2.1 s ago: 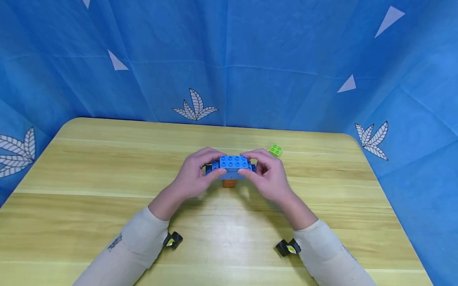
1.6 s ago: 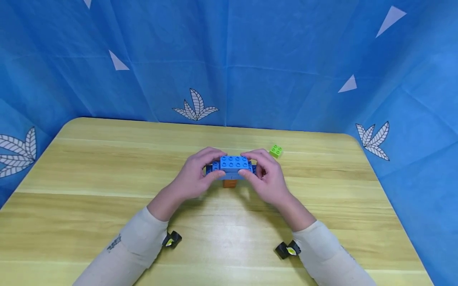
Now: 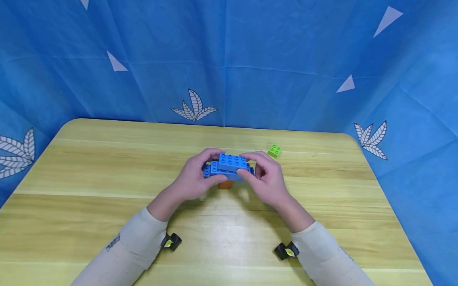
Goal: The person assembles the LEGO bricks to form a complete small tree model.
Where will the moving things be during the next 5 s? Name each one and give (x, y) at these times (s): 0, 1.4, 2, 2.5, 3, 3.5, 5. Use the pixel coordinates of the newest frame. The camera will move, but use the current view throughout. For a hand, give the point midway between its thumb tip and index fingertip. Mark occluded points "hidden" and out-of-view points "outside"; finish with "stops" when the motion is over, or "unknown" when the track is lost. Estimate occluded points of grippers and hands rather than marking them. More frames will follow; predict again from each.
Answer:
lime green 2x2 LEGO brick: (274, 151) (274, 151) (274, 151) (274, 151) (274, 151) (274, 151) (249, 148)
right hand: (242, 164) (238, 164) (237, 167) (236, 167) (241, 173) (272, 154) (251, 149)

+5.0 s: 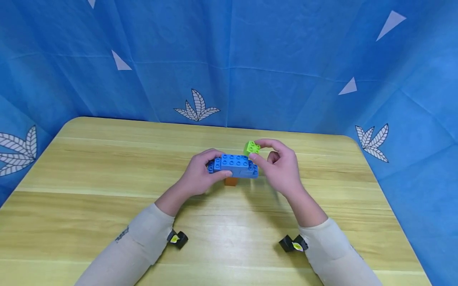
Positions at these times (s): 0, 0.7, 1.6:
lime green 2x2 LEGO brick: (253, 149) (237, 156) (236, 156)
right hand: (254, 149) (237, 156) (237, 158)

